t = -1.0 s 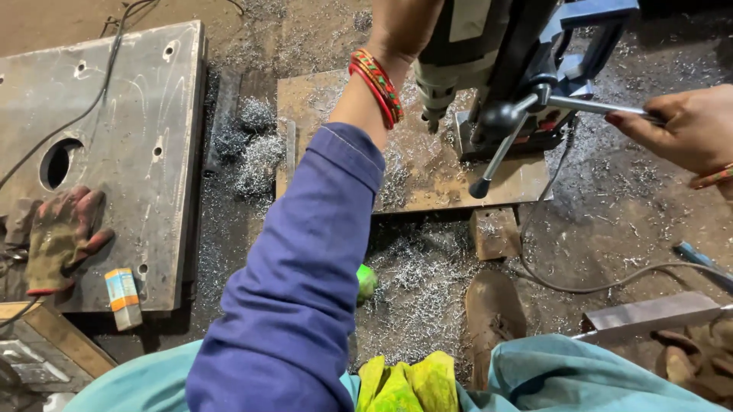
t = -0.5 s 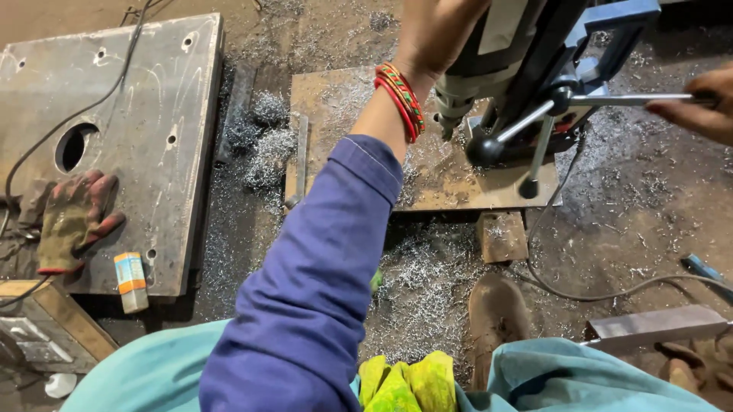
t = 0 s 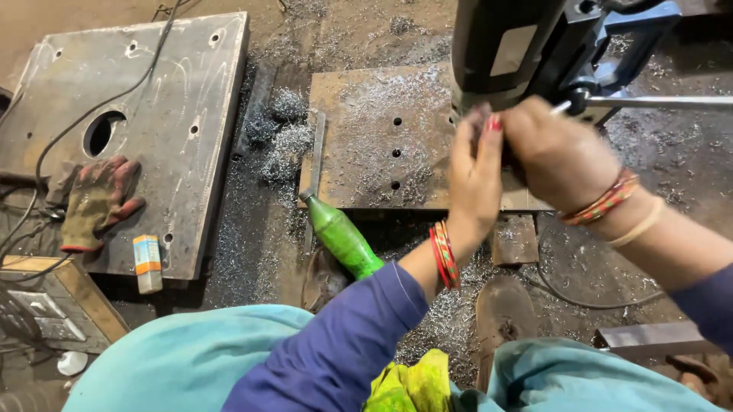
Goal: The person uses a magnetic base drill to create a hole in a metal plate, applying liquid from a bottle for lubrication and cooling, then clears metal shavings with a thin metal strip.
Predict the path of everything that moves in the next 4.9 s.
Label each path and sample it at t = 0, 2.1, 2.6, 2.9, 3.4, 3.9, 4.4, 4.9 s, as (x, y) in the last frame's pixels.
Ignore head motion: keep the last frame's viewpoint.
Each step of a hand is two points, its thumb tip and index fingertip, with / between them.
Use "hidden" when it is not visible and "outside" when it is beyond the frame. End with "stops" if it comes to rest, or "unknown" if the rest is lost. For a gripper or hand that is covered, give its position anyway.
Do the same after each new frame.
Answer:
black and blue magnetic base drill: (550, 63) (550, 81) (552, 78) (546, 82) (550, 78) (553, 70) stops
right hand: (512, 140)/(512, 126) (650, 135)/(651, 135) (655, 138)/(656, 129) (653, 144)/(655, 131) (660, 140)/(657, 132) (731, 112)/(699, 109) (591, 154)/(612, 93) (575, 165)/(610, 94)

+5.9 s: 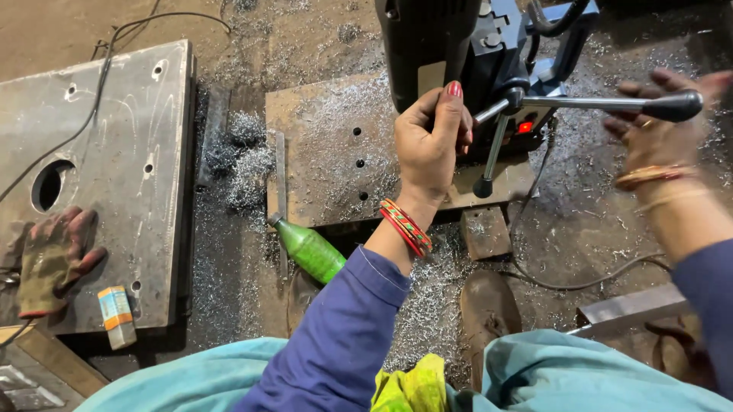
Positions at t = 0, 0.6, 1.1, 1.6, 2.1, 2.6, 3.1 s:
black and blue magnetic base drill: (487, 59) (481, 67) (485, 70) (482, 57) (481, 51) (491, 47) (496, 43)
left hand: (454, 90)/(468, 117) (428, 128)/(444, 123) (458, 114)/(473, 110) (711, 48)/(682, 45) (676, 54)/(627, 72) (651, 58)/(614, 72) (654, 60)/(623, 72)
right hand: (673, 86)/(655, 76) (635, 68)/(640, 81) (639, 79)/(640, 101) (555, 145)/(545, 158) (575, 135)/(587, 132) (535, 182)/(527, 149) (541, 173)/(532, 152)

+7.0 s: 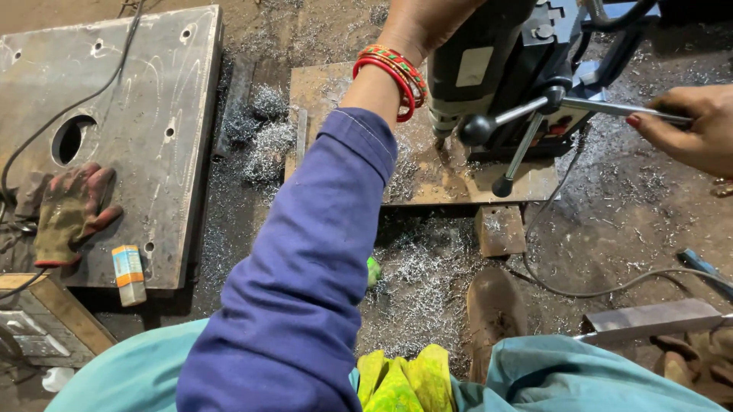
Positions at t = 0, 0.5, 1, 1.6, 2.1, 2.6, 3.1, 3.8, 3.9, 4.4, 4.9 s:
black and blue magnetic base drill: (525, 66) (527, 64) (534, 62) (548, 56) (535, 53) (520, 48) (504, 40) (542, 42) (545, 32) (532, 55) (532, 59)
right hand: (634, 129)/(645, 127) (638, 127)/(638, 119) (644, 124)/(655, 108) (613, 145)/(647, 96) (583, 131)/(593, 76) (547, 157)/(589, 80) (542, 153)/(586, 88) (698, 96)/(679, 115) (699, 88)/(698, 109) (708, 70)/(713, 95) (706, 72)/(709, 99)

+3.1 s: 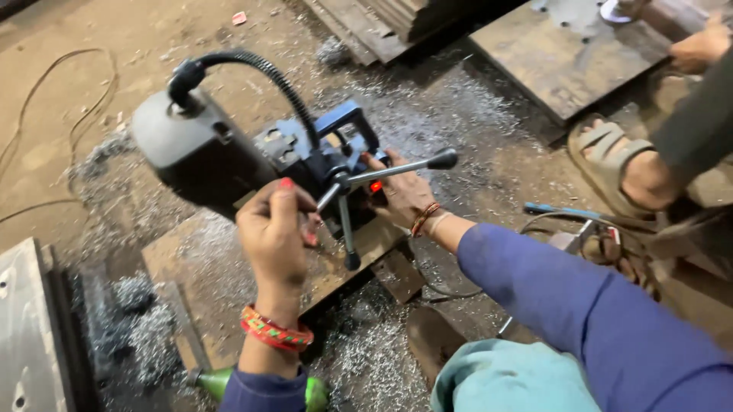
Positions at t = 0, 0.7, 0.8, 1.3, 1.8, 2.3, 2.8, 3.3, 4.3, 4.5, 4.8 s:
black and blue magnetic base drill: (281, 160) (299, 156) (296, 150) (308, 160) (313, 160) (319, 145) (305, 146) (315, 161) stops
left hand: (284, 183)/(310, 202) (293, 186)/(313, 203) (296, 195)/(302, 196) (317, 230)/(301, 244) (317, 226)/(307, 239) (425, 127)/(412, 115) (384, 162)/(379, 165) (320, 222)/(318, 231) (319, 216)/(318, 232) stops
right hand: (376, 208)/(369, 154) (423, 137)/(427, 149) (419, 133)/(431, 142) (417, 121)/(433, 130) (423, 118)/(438, 130) (423, 165)/(430, 180) (436, 151)/(447, 167) (408, 129)/(432, 138) (383, 112)/(378, 129) (418, 77)/(390, 115) (442, 64)/(432, 118)

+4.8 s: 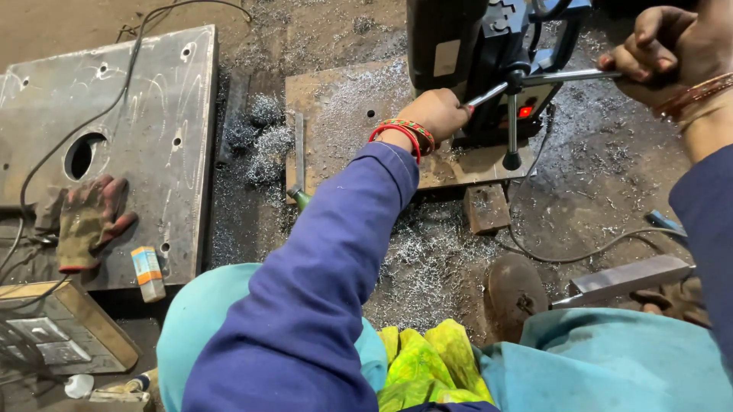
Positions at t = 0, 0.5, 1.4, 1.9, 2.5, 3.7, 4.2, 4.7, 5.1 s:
black and blue magnetic base drill: (490, 55) (491, 55) (494, 53) (495, 53) (494, 53) (497, 55) (500, 56) (489, 63) (505, 49)
left hand: (471, 109)/(453, 124) (471, 111)/(452, 127) (470, 112)/(454, 128) (470, 113)/(454, 128) (469, 114)/(454, 128) (470, 115)/(456, 128) (472, 118)/(461, 127) (473, 119)/(455, 124) (487, 114)/(468, 125)
right hand: outside/(656, 53) outside/(651, 49) outside/(639, 40) outside/(637, 42) outside/(634, 41) outside/(633, 44) outside/(634, 45) (503, 180)/(511, 179) (403, 270)/(403, 264)

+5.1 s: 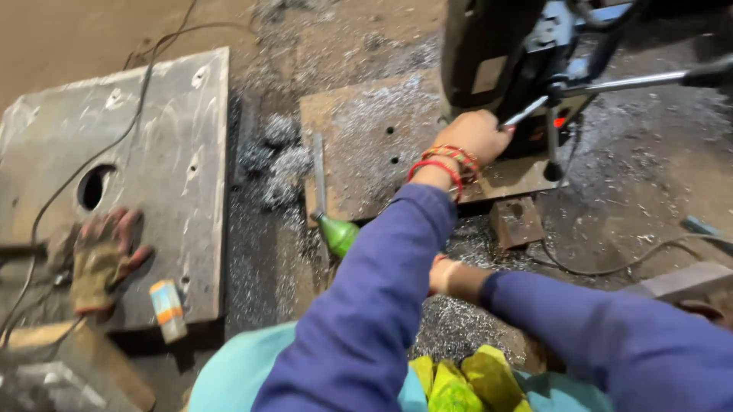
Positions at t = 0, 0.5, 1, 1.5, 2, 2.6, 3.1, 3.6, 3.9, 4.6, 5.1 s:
black and blue magnetic base drill: (529, 63) (532, 55) (546, 51) (500, 51) (520, 71) stops
green plastic bottle: (340, 237) (419, 281) (401, 263) (447, 255) (468, 250) (463, 255) (463, 248) (463, 251) (465, 254) (466, 257) (474, 249)
left hand: (513, 129)/(492, 140) (515, 142)/(491, 152) (520, 133)/(497, 153) (482, 128)/(458, 145) (496, 130)/(481, 142) (495, 134)/(477, 143) stops
right hand: (425, 288)/(423, 282) (371, 290)/(379, 264) (378, 266)/(388, 254) (397, 286)/(426, 267) (425, 267)/(442, 258) (426, 260)/(438, 255) (425, 256)/(439, 254) (426, 255)/(438, 252) (428, 257)/(439, 252) (429, 261)/(443, 256) (424, 268)/(458, 257)

